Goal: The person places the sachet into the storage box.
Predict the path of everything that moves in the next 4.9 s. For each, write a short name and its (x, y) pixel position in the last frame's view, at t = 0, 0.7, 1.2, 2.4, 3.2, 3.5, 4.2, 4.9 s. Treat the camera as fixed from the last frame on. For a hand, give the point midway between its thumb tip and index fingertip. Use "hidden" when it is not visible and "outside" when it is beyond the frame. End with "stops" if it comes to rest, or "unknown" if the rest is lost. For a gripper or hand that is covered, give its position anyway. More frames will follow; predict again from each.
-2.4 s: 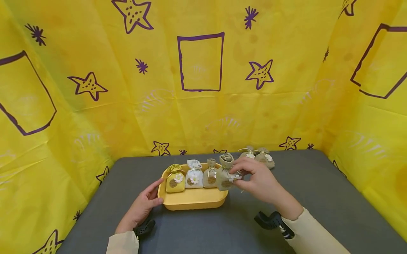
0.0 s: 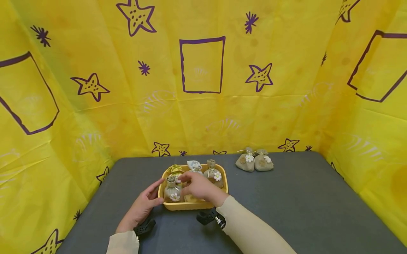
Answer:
right hand: (175, 189) (218, 170) (260, 177) (280, 169) (273, 164) (270, 161) (262, 165) (262, 165)

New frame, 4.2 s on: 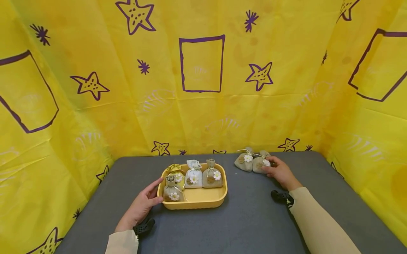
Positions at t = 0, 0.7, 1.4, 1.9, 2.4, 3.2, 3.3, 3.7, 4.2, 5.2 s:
beige sachet with white flower: (261, 164) (262, 166) (263, 167) (270, 166) (265, 163) (215, 175) (212, 177) (195, 185) (193, 187) (193, 191)
right hand: (262, 164) (262, 164) (263, 165) (271, 164) (264, 163) (215, 175) (209, 177) (191, 186) (188, 187) (201, 186)

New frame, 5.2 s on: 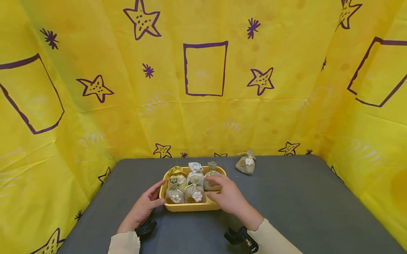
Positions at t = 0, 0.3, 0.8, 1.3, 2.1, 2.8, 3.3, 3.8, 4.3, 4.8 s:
right hand: (203, 187) (227, 185) (257, 186) (258, 173) (250, 166) (244, 168) (247, 167) (247, 170) (251, 168) (242, 167)

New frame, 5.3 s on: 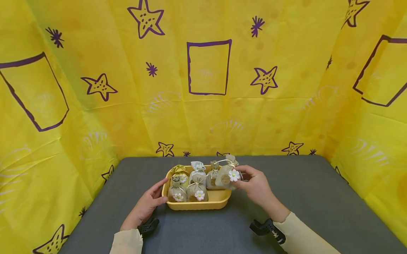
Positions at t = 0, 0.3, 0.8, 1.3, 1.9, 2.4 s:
beige sachet with white flower: (227, 176) (219, 179) (217, 185) (216, 186) (216, 191) (217, 190)
right hand: (230, 178) (223, 182) (220, 187) (220, 188) (215, 188) (214, 188)

